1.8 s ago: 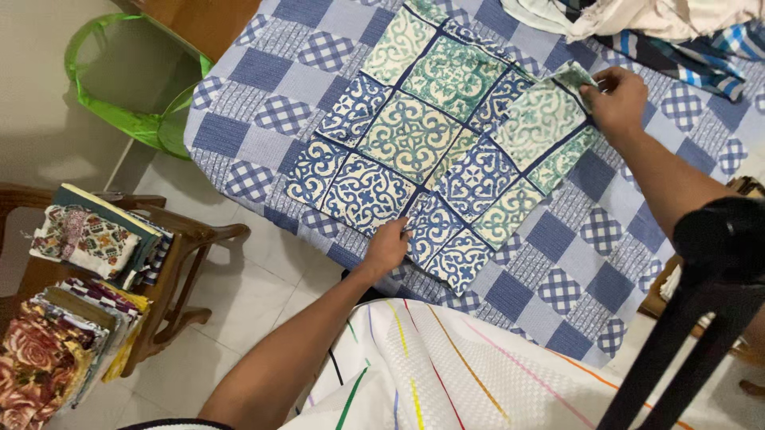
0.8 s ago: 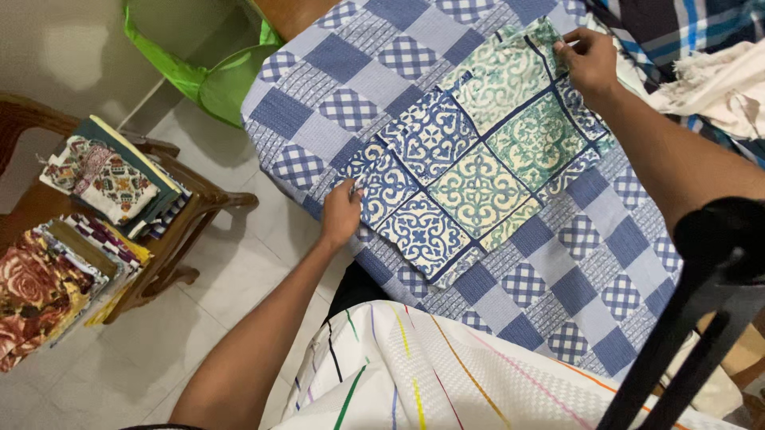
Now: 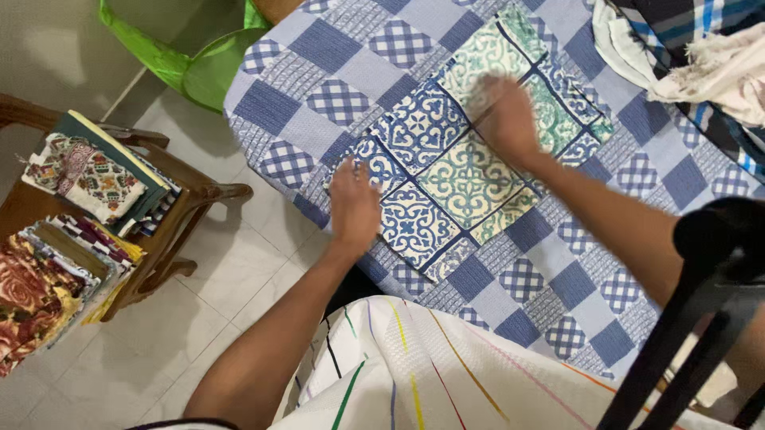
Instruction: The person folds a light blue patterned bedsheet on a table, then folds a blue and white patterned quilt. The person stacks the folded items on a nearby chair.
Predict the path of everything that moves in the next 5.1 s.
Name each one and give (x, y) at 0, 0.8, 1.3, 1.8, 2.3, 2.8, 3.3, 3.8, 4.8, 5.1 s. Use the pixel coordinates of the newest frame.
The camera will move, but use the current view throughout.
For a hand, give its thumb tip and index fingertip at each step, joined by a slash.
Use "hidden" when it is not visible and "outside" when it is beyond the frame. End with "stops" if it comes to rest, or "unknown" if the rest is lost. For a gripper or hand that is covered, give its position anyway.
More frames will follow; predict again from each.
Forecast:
blue and green tile-patterned cloth: (464, 150) (462, 153) (467, 153) (465, 151) (474, 148) (487, 143) (487, 144) (491, 125) (509, 117) (516, 120)
left hand: (375, 185)/(359, 161) (393, 186)/(357, 153) unknown
right hand: (477, 114)/(479, 99) (436, 143)/(441, 100) (475, 76)/(495, 37) (467, 97)/(489, 63) (498, 122)/(515, 94) (556, 108)/(583, 90) (546, 121)/(581, 110) (497, 151)/(530, 139) (468, 163)/(501, 151) (478, 183)/(512, 173)

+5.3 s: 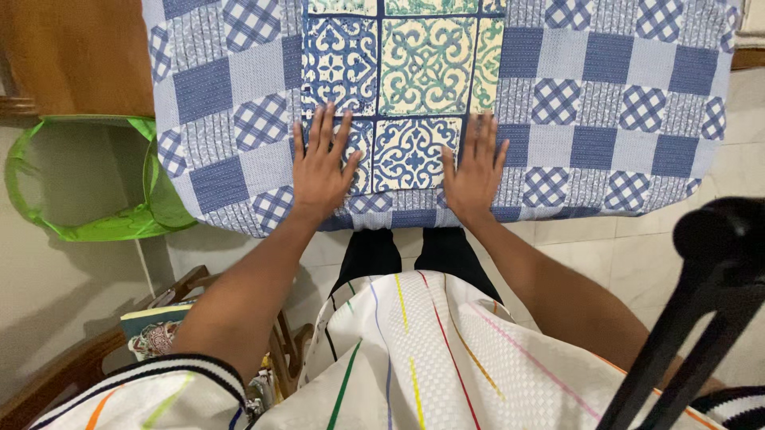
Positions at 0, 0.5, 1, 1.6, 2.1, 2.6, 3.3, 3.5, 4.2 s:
blue and green tile-patterned cloth: (402, 55) (397, 46) (416, 73) (480, 101) outside outside (480, 93) (476, 90) (489, 84)
left hand: (360, 152)/(347, 112) (335, 182)/(304, 154) (475, 54)/(533, 35) outside outside outside (386, 162)/(380, 122) (437, 146)/(438, 105) (453, 133)/(449, 88)
right hand: (447, 147)/(475, 114) (466, 160)/(486, 156) (485, 170)/(496, 140) (622, 169)/(620, 138) outside (662, 114)/(669, 104) (543, 196)/(550, 185) (485, 158)/(495, 131) (454, 130)/(470, 95)

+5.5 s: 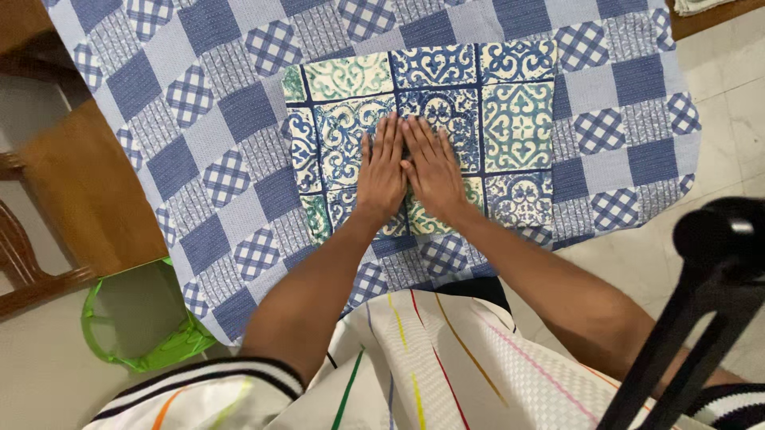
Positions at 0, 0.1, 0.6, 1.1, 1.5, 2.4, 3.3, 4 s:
blue and green tile-patterned cloth: (424, 141) (424, 143) (421, 139) (419, 143) (422, 146) (420, 145) (413, 141) (373, 168)
left hand: (406, 158)/(400, 122) (405, 157)/(400, 120) (379, 128)/(351, 90) (343, 111)/(305, 80) (409, 95)/(401, 54) (334, 101)/(310, 68) (329, 238)/(306, 209) (406, 177)/(406, 178)
right hand: (403, 161)/(407, 124) (401, 159)/(407, 121) (446, 128)/(468, 92) (499, 95)/(532, 67) (419, 102)/(433, 62) (500, 75)/(525, 40) (524, 211)/(546, 218) (396, 240)/(399, 211)

